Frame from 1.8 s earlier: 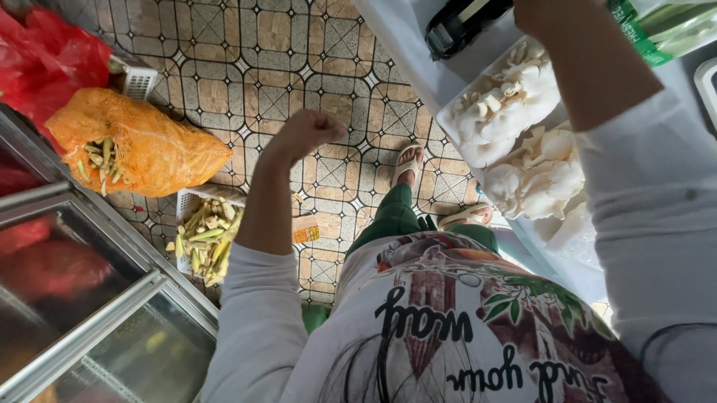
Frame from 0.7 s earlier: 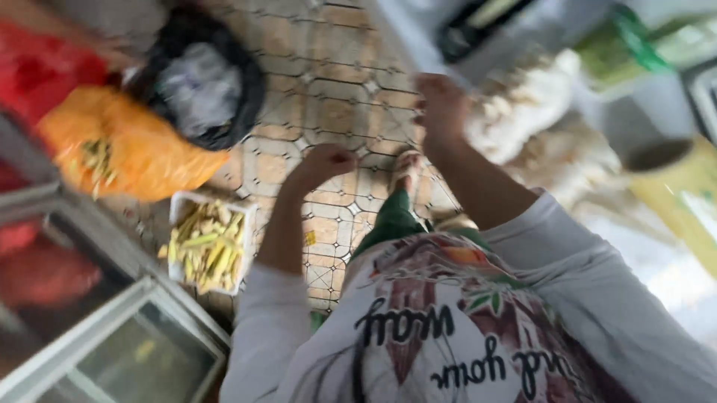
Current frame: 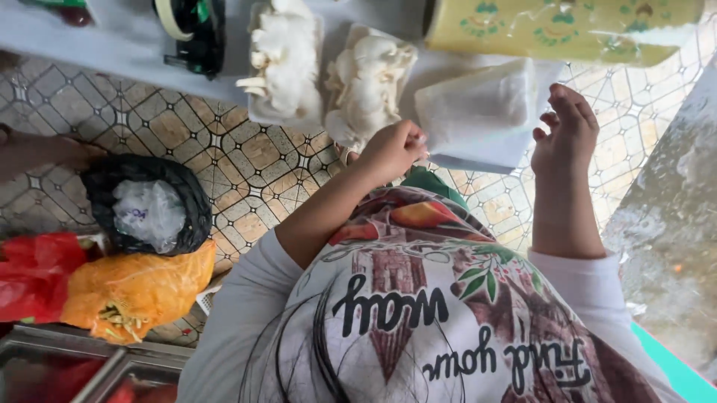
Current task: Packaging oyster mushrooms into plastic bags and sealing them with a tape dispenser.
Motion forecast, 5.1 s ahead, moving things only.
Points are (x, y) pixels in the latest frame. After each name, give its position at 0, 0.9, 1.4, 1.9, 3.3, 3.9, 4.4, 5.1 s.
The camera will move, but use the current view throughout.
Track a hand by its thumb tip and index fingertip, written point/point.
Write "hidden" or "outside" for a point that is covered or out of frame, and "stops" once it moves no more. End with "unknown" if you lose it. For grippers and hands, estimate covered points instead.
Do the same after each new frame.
film-wrapped tray of oyster mushrooms: (475, 104) (457, 104) (452, 103) (457, 114) (482, 129) (481, 129) (502, 99) (519, 110)
left hand: (421, 147)/(419, 140) (408, 125)/(418, 126) (400, 118)/(405, 119) (415, 128)/(406, 123) (449, 160)/(438, 155) (447, 143)/(435, 149) (464, 59)/(492, 58) (500, 83)/(528, 73)
right hand: (554, 92)/(554, 91) (540, 78)/(537, 75) (535, 77)/(536, 74) (532, 83)/(531, 84) (543, 89)/(534, 87) (532, 95)/(523, 102) (548, 192)/(544, 190) (614, 160)/(576, 103)

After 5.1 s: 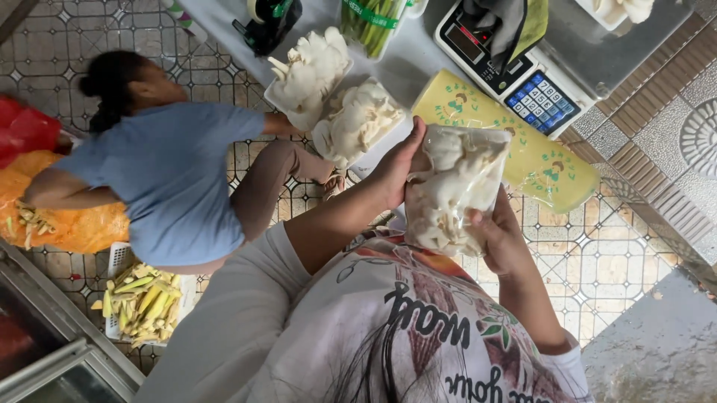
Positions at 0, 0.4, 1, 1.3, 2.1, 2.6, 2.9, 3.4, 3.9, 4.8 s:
black tape dispenser: (269, 22) (269, 22) (269, 22) (269, 22) (269, 22) (257, 21) (256, 18) (258, 34) (204, 38) (462, 187)
film-wrapped tray of oyster mushrooms: (454, 188) (462, 213) (480, 212) (468, 196) (288, 10) outside outside (180, 15) (214, 18) outside
left hand: (423, 119)/(452, 137) (447, 145)/(460, 157) (466, 148)/(493, 176) (430, 137)/(460, 158) (182, 14)/(215, 28) outside outside outside/(146, 6) outside/(181, 24) (189, 2)/(190, 9)
right hand: (474, 206)/(476, 174) (493, 221)/(504, 193) (515, 212)/(488, 190) (524, 192)/(483, 162) outside (273, 2)/outside outside (280, 22)/(245, 2) (227, 21)/outside (460, 205)/(477, 186)

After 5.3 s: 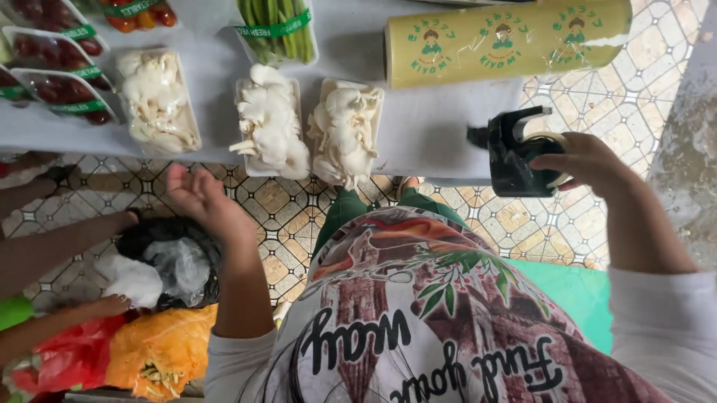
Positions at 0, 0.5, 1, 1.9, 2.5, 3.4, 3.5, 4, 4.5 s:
black tape dispenser: (524, 154) (477, 156) (429, 137) (424, 134) (424, 134) (422, 137) (423, 139) (418, 136) (415, 130)
white tray of oyster mushrooms: (271, 123) (271, 123) (271, 123) (273, 127) (245, 130) (229, 124) stops
white tray of oyster mushrooms: (345, 131) (345, 131) (345, 131) (345, 131) (345, 131) (356, 129) (356, 128) (339, 138) (330, 133)
left hand: (205, 175)/(185, 168) (297, 176)/(282, 162) (370, 198)/(371, 186) (259, 178)/(266, 174) (232, 183)/(240, 178) (332, 178)/(331, 167) (327, 163)/(327, 157) (309, 163)/(316, 159) (301, 165)/(308, 164)
right hand: (534, 164)/(542, 156) (480, 188)/(501, 157) (431, 135)/(416, 136) (458, 142)/(468, 113) (451, 137)/(461, 112) (440, 127)/(452, 110) (439, 126)/(450, 108) (425, 133)/(442, 104) (416, 140)/(443, 102)

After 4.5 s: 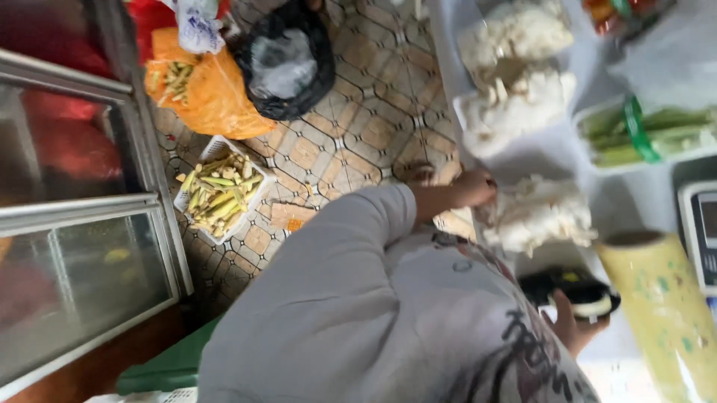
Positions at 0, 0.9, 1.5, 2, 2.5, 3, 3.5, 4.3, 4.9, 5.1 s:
black tape dispenser: (569, 294) (572, 252) (565, 252) (621, 227) (642, 215) stops
white tray of oyster mushrooms: (537, 215) (518, 189) stops
yellow roll of cling film: (661, 313) (661, 313) (661, 313) (661, 313) (661, 313) (666, 342) (605, 336) (609, 316) (607, 326) (605, 328)
left hand: (493, 194)/(492, 199) (474, 172)/(473, 175) (464, 173)/(461, 182) (437, 170)/(432, 174) (453, 160)/(450, 156) (621, 251)/(613, 248) (566, 245)/(559, 246) (573, 262)/(588, 230) (573, 300)/(608, 291) (556, 288)/(591, 283)
right hand: (560, 298)/(603, 312) (547, 244)/(591, 263) (513, 261)/(558, 271) (562, 232)/(586, 248) (566, 286)/(593, 285) outside outside (614, 379)/(635, 387) outside outside

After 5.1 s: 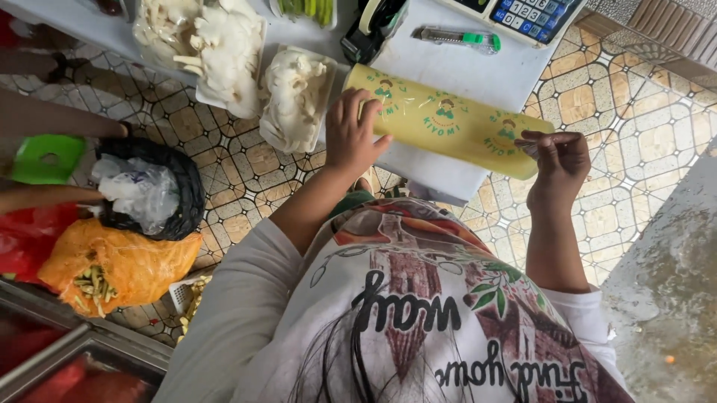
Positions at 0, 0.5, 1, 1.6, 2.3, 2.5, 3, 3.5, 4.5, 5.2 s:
yellow roll of cling film: (447, 121) (447, 119) (448, 121) (449, 126) (447, 125) (447, 124) (448, 120) (440, 118) (391, 97) (391, 97)
left hand: (384, 136)/(379, 110) (383, 121)/(377, 112) (375, 116)/(374, 118) (363, 74)/(364, 72) (406, 100)/(420, 80) (413, 102)/(421, 101) (414, 114)/(406, 120) (409, 131)/(401, 134) (448, 116)/(453, 118) (447, 107)/(451, 118)
right hand: (546, 133)/(550, 141) (542, 127)/(547, 134) (539, 131)/(544, 136) (541, 147)/(545, 154) (546, 140)/(549, 146) (544, 143)/(546, 150) (551, 156)/(556, 159) (539, 151)/(536, 149) (294, 41)/(290, 42) (305, 47)/(300, 54)

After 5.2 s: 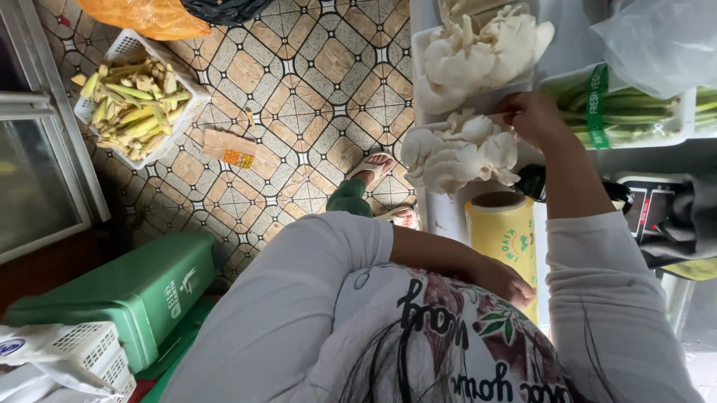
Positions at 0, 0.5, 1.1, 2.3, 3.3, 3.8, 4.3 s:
white tray of oyster mushrooms: (460, 152) (444, 146) (557, 175) (544, 262) (529, 267) (527, 265) (522, 271)
yellow roll of cling film: (503, 244) (503, 244) (503, 244) (503, 244) (555, 326) (570, 342) (583, 364)
left hand: (524, 305)/(514, 308) (521, 301)/(511, 304) (486, 312)/(480, 299) (506, 338)/(503, 325) (500, 401)/outside outside outside
right hand: (506, 121)/(495, 115) (492, 115)/(486, 108) (615, 189)/(624, 177) (581, 303)/(585, 293) (567, 311)/(571, 296) stops

